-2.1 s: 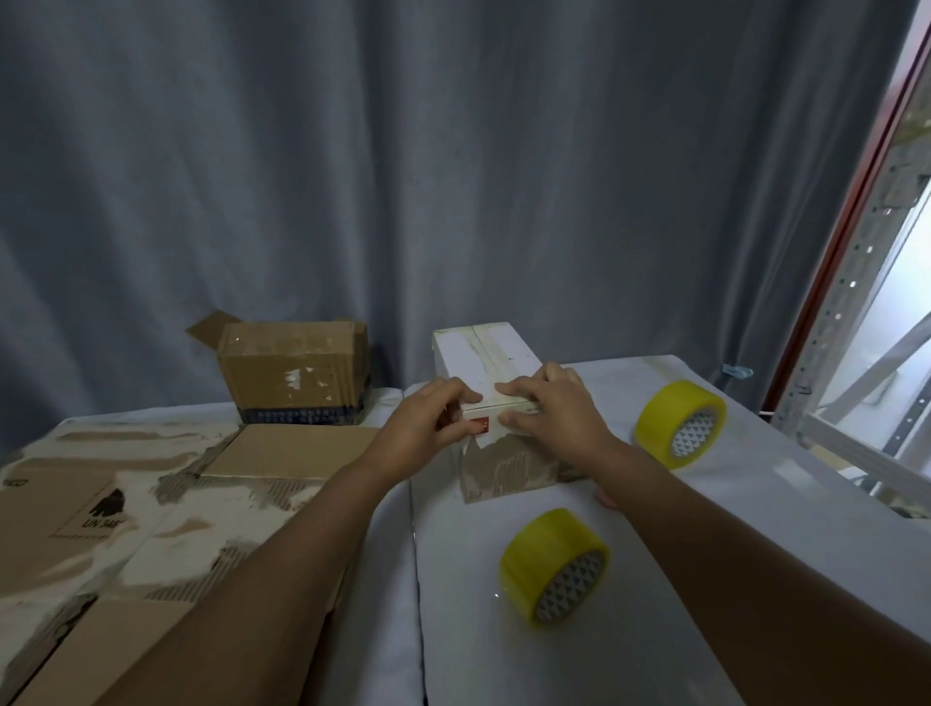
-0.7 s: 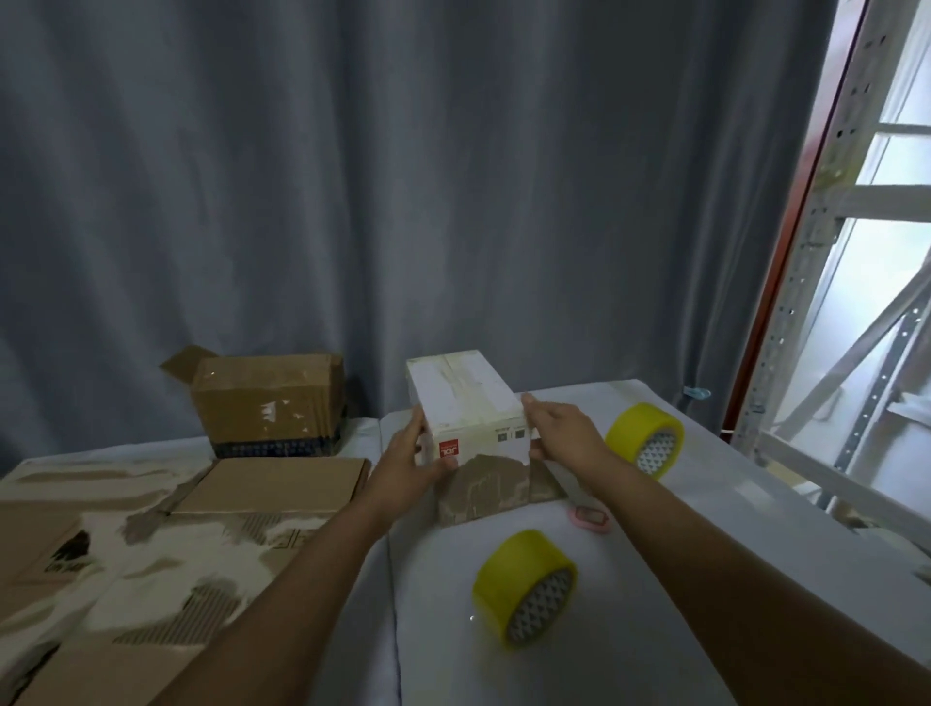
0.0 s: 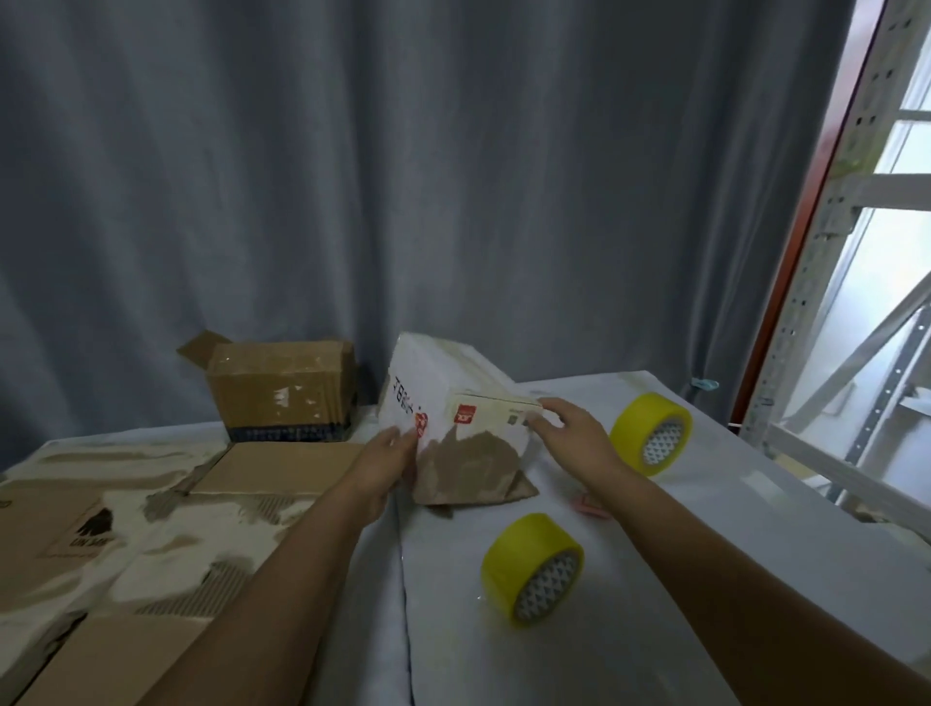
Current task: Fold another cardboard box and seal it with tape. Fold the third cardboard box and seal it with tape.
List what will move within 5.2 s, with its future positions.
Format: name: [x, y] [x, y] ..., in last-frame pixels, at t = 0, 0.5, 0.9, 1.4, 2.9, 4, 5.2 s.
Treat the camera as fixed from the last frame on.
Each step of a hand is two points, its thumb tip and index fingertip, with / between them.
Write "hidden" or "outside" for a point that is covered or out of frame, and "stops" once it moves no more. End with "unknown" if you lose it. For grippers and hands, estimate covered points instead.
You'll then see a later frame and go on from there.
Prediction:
small white printed cardboard box: [457, 419] [484, 401] [514, 430] [524, 406] [619, 358] stops
large brown cardboard box with torn patches: [167, 550] [167, 550] [167, 550] [167, 550] [167, 550] [22, 653] outside
left hand: [419, 424]/[422, 434] [425, 387]/[427, 383] [468, 390]/[483, 413] [474, 382]/[490, 336] [533, 394]/[535, 378] [116, 586]/[116, 559] [86, 358]/outside
right hand: [530, 408]/[533, 400] [555, 369]/[546, 420] [566, 403]/[546, 438] [564, 415]/[557, 434] [625, 434]/[600, 425] [320, 540]/[324, 527] [469, 307]/[448, 287]

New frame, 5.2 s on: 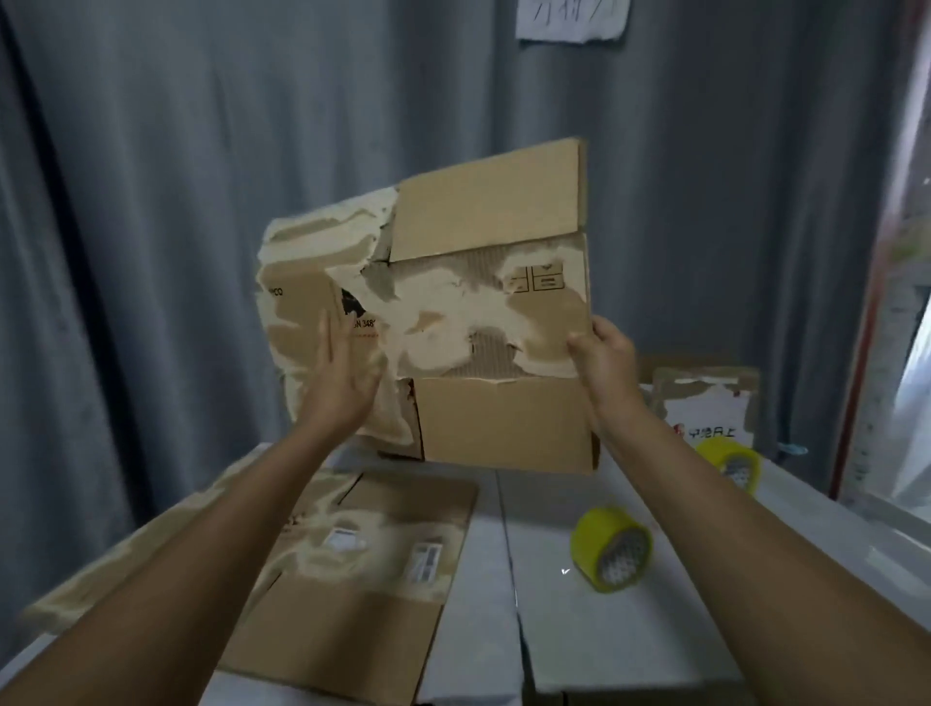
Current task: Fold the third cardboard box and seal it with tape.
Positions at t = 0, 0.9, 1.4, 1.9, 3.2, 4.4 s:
large brown cardboard box with torn patches: [429, 313] [431, 388] [458, 422] [472, 430] [475, 407] [477, 434]
left hand: [380, 360]/[350, 309] [408, 305]/[391, 275] [457, 312]/[455, 306] [475, 310]/[468, 312] [425, 242]/[429, 260] [363, 310]/[359, 318]
right hand: [569, 342]/[558, 331] [586, 376]/[580, 373] [588, 329]/[591, 353] [536, 309]/[519, 321] [563, 286]/[590, 314] [571, 300]/[562, 314]

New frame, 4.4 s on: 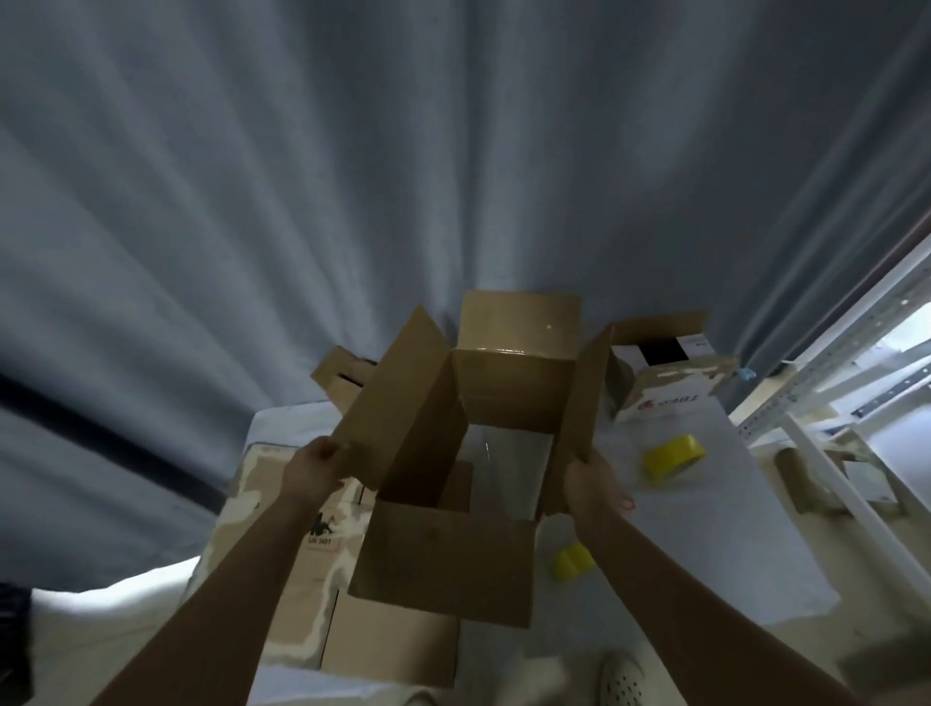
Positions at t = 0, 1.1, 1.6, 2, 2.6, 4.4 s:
large brown cardboard box with torn patches: [473, 459] [463, 447] [433, 446] [444, 435] [434, 420] [488, 424]
left hand: [351, 449]/[349, 455] [366, 463]/[380, 477] [336, 467]/[339, 450] [328, 429]/[323, 429] [377, 459]/[350, 400] [383, 393]/[386, 354]
right hand: [575, 459]/[564, 457] [561, 428]/[554, 390] [450, 366]/[459, 378] [463, 425]/[471, 436] [434, 381]/[417, 340] [588, 396]/[594, 392]

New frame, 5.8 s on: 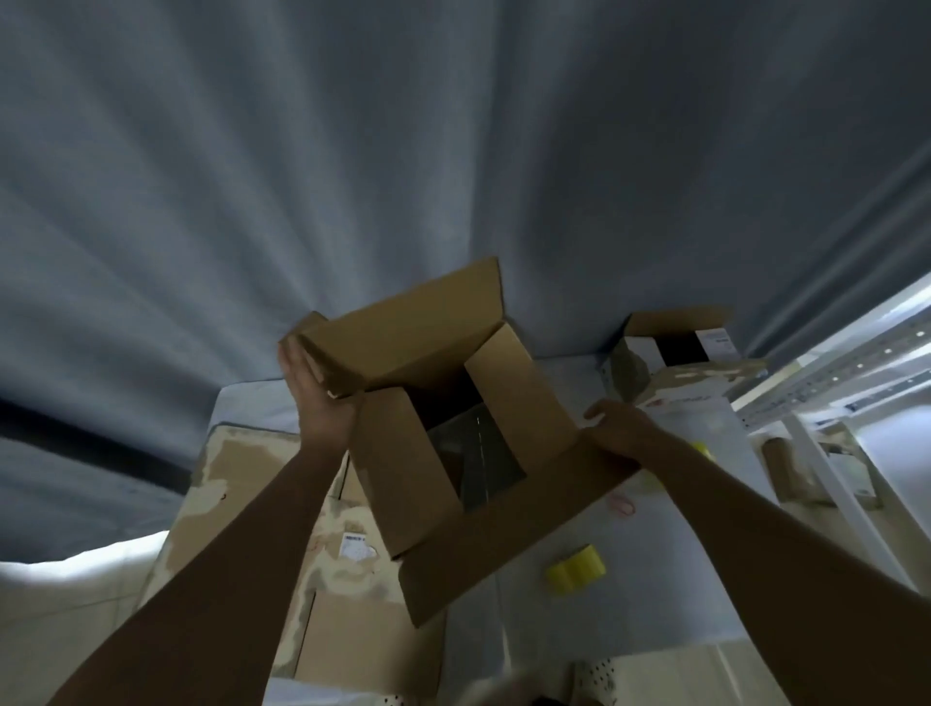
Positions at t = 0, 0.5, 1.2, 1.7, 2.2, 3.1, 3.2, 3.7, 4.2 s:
large brown cardboard box with torn patches: [463, 437] [447, 428] [465, 444] [476, 439] [467, 434] [497, 424] [491, 423] [525, 429] [469, 429]
left hand: [358, 396]/[294, 339] [348, 374]/[326, 353] [378, 439]/[356, 413] [395, 429]/[384, 411] [392, 424]/[380, 396] [410, 408]/[399, 379] [409, 404]/[398, 376] [442, 413]/[428, 387] [380, 402]/[378, 376]
right hand: [580, 431]/[588, 421] [530, 436]/[555, 419] [558, 445]/[563, 459] [557, 408]/[565, 390] [534, 418]/[568, 388] [560, 417]/[593, 388] [558, 420]/[592, 393] [599, 424]/[626, 399] [548, 424]/[572, 399]

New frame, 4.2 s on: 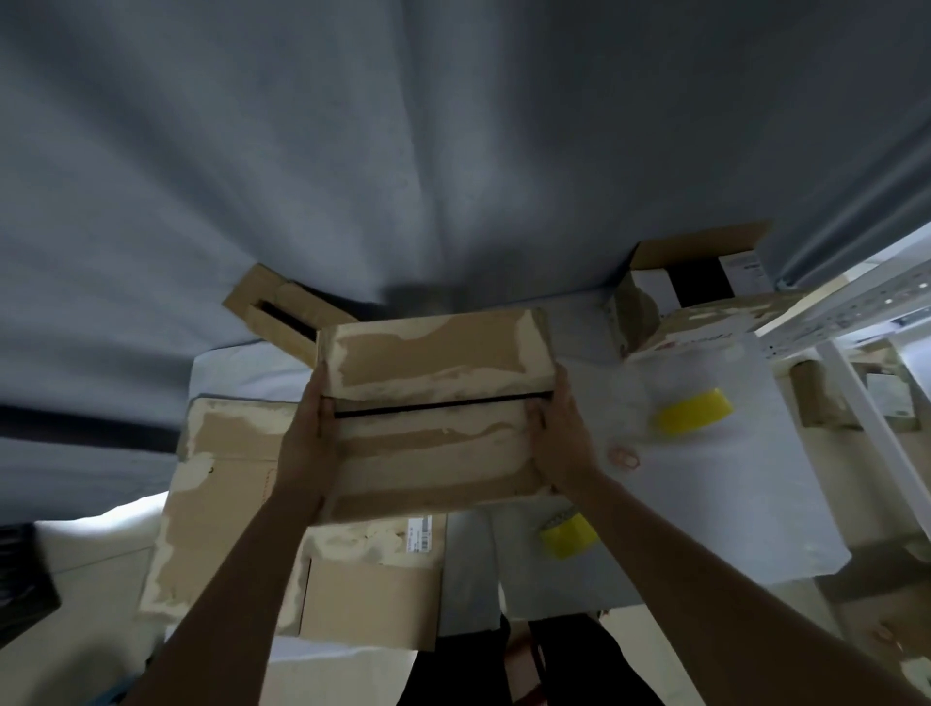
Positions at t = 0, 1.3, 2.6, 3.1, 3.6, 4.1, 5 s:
large brown cardboard box with torn patches: [436, 410] [485, 395] [483, 397] [485, 398] [483, 397] [478, 397] [482, 391]
yellow tape roll: [569, 533] [569, 533] [587, 536] [608, 545] [649, 543] [574, 309] [563, 373]
left hand: [326, 390]/[324, 357] [484, 489]/[453, 397] [485, 483]/[453, 402] [487, 484]/[454, 402] [489, 484]/[457, 400] [470, 486]/[450, 397] [423, 476]/[363, 370]
right hand: [531, 396]/[562, 363] [577, 385]/[605, 356] [550, 548]/[548, 507] [567, 558]/[573, 518] [656, 505]/[647, 504] [578, 280]/[581, 294] [527, 329]/[539, 334]

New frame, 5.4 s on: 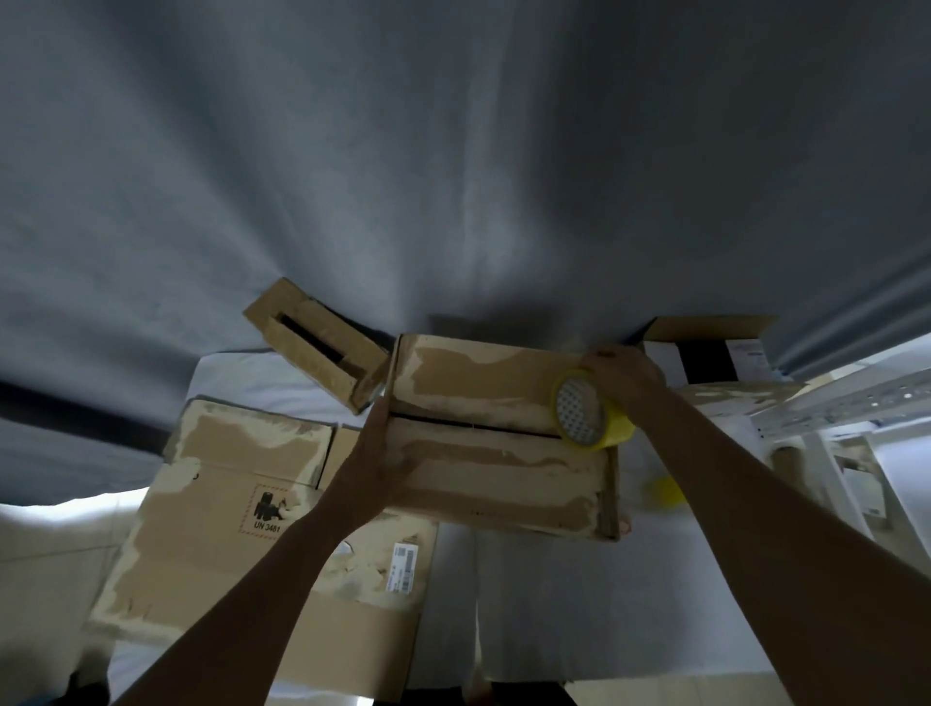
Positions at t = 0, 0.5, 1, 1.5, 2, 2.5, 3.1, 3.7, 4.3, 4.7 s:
large brown cardboard box with torn patches: [502, 434] [507, 442] [489, 456] [506, 491] [503, 496] [501, 501] [493, 501] [480, 501] [486, 499] [492, 500]
yellow tape roll: [591, 408] [605, 471] [604, 502] [598, 542] [612, 520] [626, 523] [637, 495] [652, 531] [632, 549] [635, 544]
left hand: [432, 450]/[401, 385] [392, 423]/[384, 394] [352, 440]/[357, 398] [377, 475]/[386, 426] [457, 476]/[458, 473] [454, 523]/[464, 498] [453, 516]/[457, 486] [416, 516]/[408, 482] [371, 457]/[368, 427] [375, 459]/[371, 430]
right hand: [583, 359]/[583, 371] [593, 414]/[592, 428] [590, 434]/[581, 446] [597, 483]/[586, 494] [634, 472]/[624, 476] [642, 473]/[630, 475] [646, 438]/[635, 449] [635, 469]/[627, 454] [611, 491]/[610, 499] [601, 479]/[613, 492]

